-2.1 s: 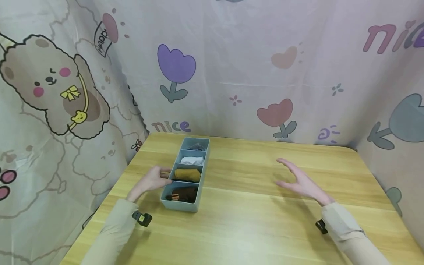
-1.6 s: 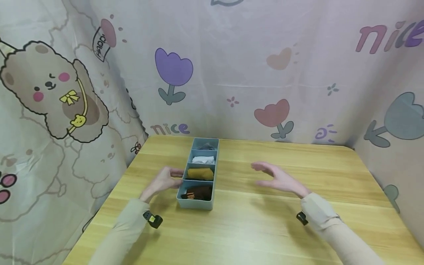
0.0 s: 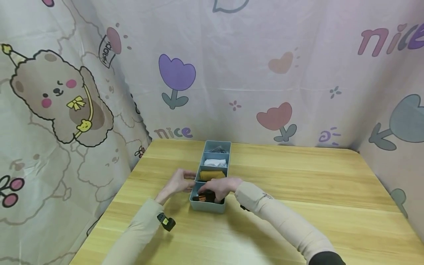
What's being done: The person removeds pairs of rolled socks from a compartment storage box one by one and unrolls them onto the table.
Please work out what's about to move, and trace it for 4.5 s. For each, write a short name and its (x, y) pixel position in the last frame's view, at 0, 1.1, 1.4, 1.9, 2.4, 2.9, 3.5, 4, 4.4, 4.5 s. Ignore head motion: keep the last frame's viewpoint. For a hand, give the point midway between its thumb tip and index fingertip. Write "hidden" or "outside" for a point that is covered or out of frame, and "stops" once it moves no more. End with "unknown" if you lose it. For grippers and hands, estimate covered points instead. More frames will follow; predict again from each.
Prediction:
blue compartment storage box: (213, 173) (204, 185) (199, 175) stops
brown sock with orange trim: (209, 197) (208, 180) (229, 172) (246, 178) (250, 178) (252, 181) (250, 185) (251, 189) (250, 192) (250, 192)
left hand: (192, 181) (182, 181) (176, 181) (194, 172) (220, 177) (236, 180) (238, 182) (235, 191) (239, 193) (239, 194)
right hand: (202, 199) (209, 179) (229, 170) (246, 176) (251, 178) (253, 182) (255, 185) stops

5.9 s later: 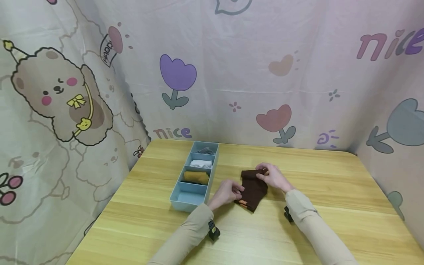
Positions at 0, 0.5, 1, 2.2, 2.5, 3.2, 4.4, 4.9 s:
right hand: (253, 174) (255, 173) (254, 173) (255, 173) (255, 171) (255, 167) (254, 164) (248, 163)

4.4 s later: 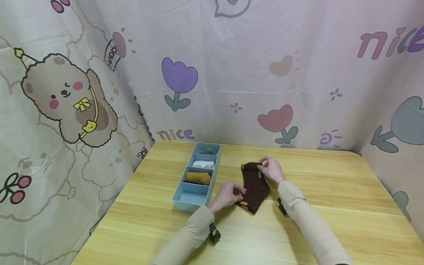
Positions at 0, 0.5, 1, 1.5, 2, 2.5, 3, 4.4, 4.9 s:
right hand: (256, 165) (250, 164) (247, 166) (244, 169) (243, 171) (244, 170) (244, 171) (246, 176) (259, 180)

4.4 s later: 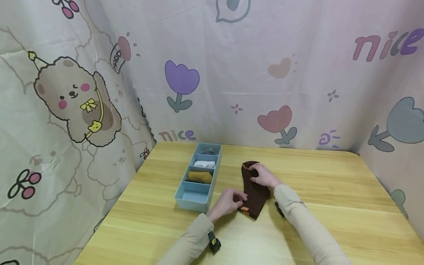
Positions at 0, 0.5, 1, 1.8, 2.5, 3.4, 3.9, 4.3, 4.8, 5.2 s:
brown sock with orange trim: (256, 190) (256, 191) (255, 190) (256, 188) (252, 182) (242, 172) (245, 157) (257, 157) (264, 162) (261, 161)
left hand: (241, 204) (240, 202) (235, 196) (240, 187) (237, 171) (230, 162) (235, 147) (246, 151) (253, 164) (251, 164)
right hand: (246, 175) (259, 178) (267, 183) (269, 192) (268, 198) (251, 190) (256, 178) (273, 175) (280, 176) (279, 177)

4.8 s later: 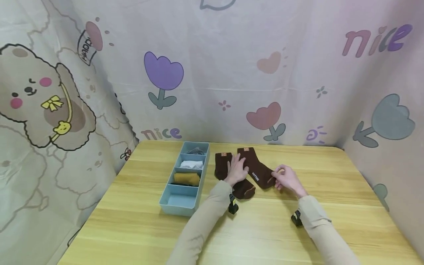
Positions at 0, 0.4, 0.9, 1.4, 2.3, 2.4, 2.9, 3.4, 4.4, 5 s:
matching brown sock with orange trim: (237, 185) (233, 183) (230, 180) (234, 184) stops
mustard yellow socks with striped cuffs: (187, 179) (187, 179) (187, 179) (187, 179) (184, 178) (184, 179) (182, 179) (182, 180) (197, 170) (250, 191)
left hand: (242, 163) (241, 163) (235, 157) (189, 163) (169, 180) (168, 181) (168, 181) (167, 181) (178, 171) (240, 190)
right hand: (270, 175) (268, 176) (263, 168) (225, 168) (180, 177) (178, 178) (177, 181) (176, 183) (190, 170) (252, 193)

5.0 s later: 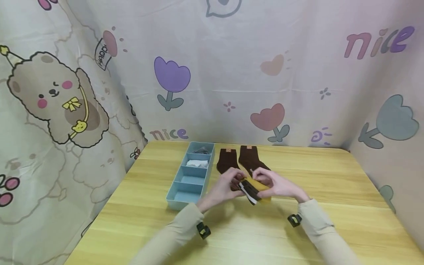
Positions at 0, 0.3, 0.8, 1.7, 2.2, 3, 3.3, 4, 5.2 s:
mustard yellow socks with striped cuffs: (253, 189) (280, 197) (291, 196) (300, 198) (298, 202) (299, 201) (299, 200) stops
left hand: (243, 187) (271, 196) (281, 198) (289, 208) (292, 214) stops
right hand: (254, 190) (283, 196) (291, 193) (299, 197) (299, 194) (298, 192) (299, 193) (299, 190) (298, 182)

